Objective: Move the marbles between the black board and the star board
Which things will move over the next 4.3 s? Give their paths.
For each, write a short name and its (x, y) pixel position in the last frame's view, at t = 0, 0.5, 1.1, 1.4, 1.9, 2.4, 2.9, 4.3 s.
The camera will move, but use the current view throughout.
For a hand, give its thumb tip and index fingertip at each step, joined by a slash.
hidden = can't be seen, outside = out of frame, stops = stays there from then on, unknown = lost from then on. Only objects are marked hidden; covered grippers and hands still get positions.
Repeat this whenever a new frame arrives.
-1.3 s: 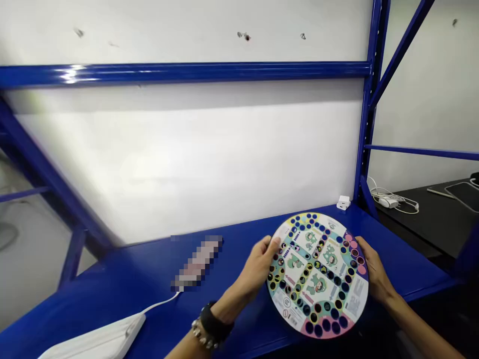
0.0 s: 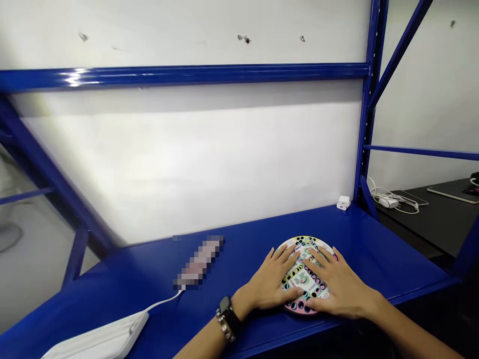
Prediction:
round black lid with printed game face: (305, 274) (306, 274) (308, 280) (294, 277) (249, 240) (252, 246) stops
left hand: (305, 296)/(304, 252) (305, 294)/(301, 250) (286, 253)/(280, 250) (269, 243)/(267, 245) (238, 256)/(238, 257) (281, 254)/(281, 248) (283, 253)/(280, 256) (279, 251)/(277, 252)
right hand: (308, 305)/(301, 260) (310, 302)/(303, 260) (323, 263)/(324, 238) (355, 242)/(338, 228) (324, 264)/(322, 250) (323, 268)/(320, 253) (323, 269)/(319, 257) (322, 272)/(319, 260)

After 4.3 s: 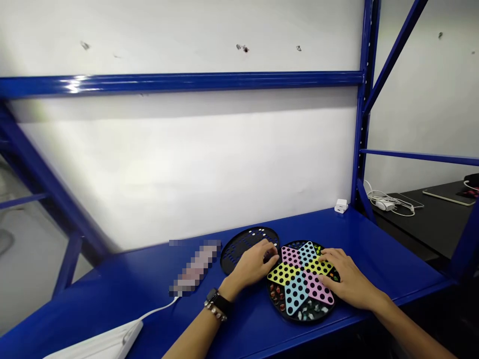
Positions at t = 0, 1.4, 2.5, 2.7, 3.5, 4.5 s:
left hand: (277, 255)/(275, 257) (264, 242)/(262, 245) (271, 249)/(270, 251) (271, 250)/(271, 252) (270, 248)/(271, 246) (291, 260)/(295, 252)
right hand: (320, 275)/(318, 264) (289, 256)/(287, 248) (288, 245)/(298, 253) (289, 245)/(298, 254) (270, 230)/(278, 240) (307, 232)/(307, 238)

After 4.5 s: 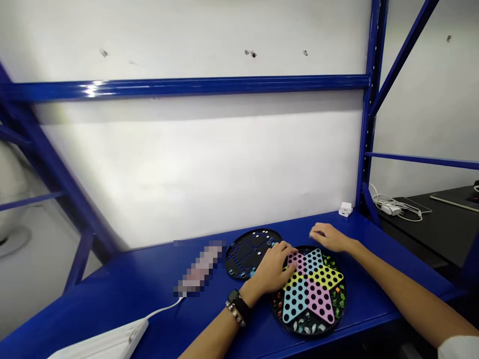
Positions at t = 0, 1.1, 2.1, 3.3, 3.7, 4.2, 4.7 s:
bunch of red marbles: (278, 301) (278, 301) hidden hidden (276, 276) (274, 278) (254, 258)
left hand: (295, 263)/(299, 254) (290, 261)/(293, 260) (281, 258)/(283, 263) (283, 261)/(280, 263) (285, 264)/(282, 267) (285, 263)/(277, 281) (266, 242)/(263, 263)
right hand: (311, 235)/(311, 242) (300, 250)/(309, 255) (268, 250)/(268, 248) (311, 247)/(321, 243) stops

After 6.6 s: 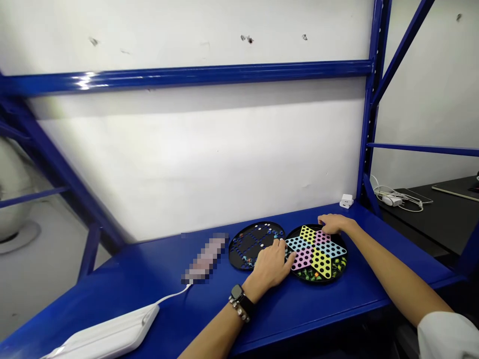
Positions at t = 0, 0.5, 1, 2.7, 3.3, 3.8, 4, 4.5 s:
bunch of white marbles: (284, 259) (283, 263) (283, 262) (283, 266) (283, 273) (282, 269) (250, 246) hidden
left hand: (293, 252)/(286, 250) (293, 250)/(288, 258) (292, 248)/(285, 261) (293, 262)/(289, 275) (296, 261)/(290, 269) (292, 255)/(286, 261) (261, 236)/(258, 244) (290, 257)/(290, 255)
right hand: (327, 234)/(322, 229) (326, 233)/(322, 229) (326, 233)/(322, 229) (318, 227)/(318, 230) (323, 229)/(323, 230) (320, 229)/(323, 230) (320, 230)/(322, 230) (317, 230)/(320, 230)

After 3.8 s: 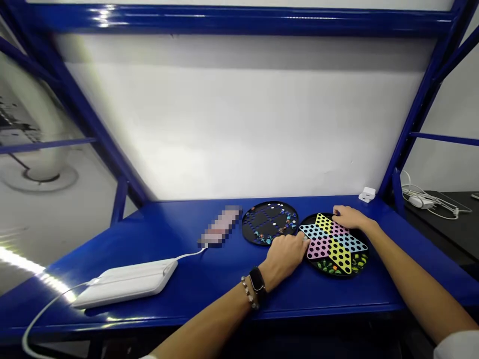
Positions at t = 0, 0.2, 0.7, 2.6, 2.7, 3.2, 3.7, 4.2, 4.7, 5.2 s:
round board with colorful star: (333, 242) (333, 242) (334, 241) (336, 234) (336, 233) (331, 239) stops
bunch of white marbles: (293, 248) (264, 221) hidden hidden hidden hidden hidden hidden hidden hidden
bunch of green marbles: (329, 267) (329, 267) (329, 267) (303, 231) (302, 231) (298, 222) (299, 231) (297, 228) (289, 220) (278, 225)
left hand: (307, 238)/(299, 242) (277, 214)/(272, 220) (304, 239)/(303, 238) (309, 231)/(302, 229) (310, 229)/(303, 226) (306, 218)/(302, 222) (311, 222)/(303, 226) (311, 221)/(299, 231) (305, 209)/(295, 224) (285, 207)/(276, 220)
right hand: (336, 219)/(338, 219) (335, 219)/(337, 219) (331, 219)/(334, 219) (353, 226)/(364, 227) (351, 226)/(362, 227) (341, 224)/(356, 226) (336, 223)/(352, 225) (337, 224)/(351, 225) stops

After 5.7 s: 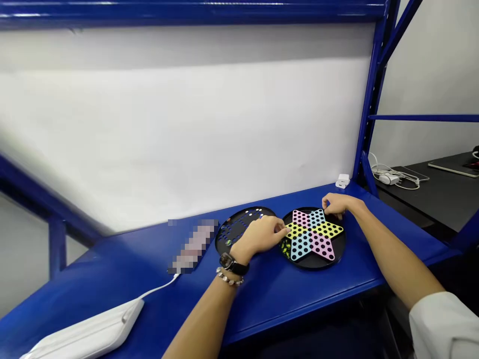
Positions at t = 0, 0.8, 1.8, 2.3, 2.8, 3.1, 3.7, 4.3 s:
round board with colorful star: (312, 235) (312, 235) (303, 230) (304, 230) (309, 239) stops
bunch of yellow marbles: (286, 247) (280, 247) (258, 229) (258, 228) hidden hidden hidden hidden
left hand: (288, 227)/(284, 233) (287, 239)/(287, 246) (266, 215)/(264, 231) (263, 225)/(260, 223) (280, 234)/(280, 235) (280, 242)/(280, 240) (291, 243)/(281, 240) (287, 250)/(286, 251)

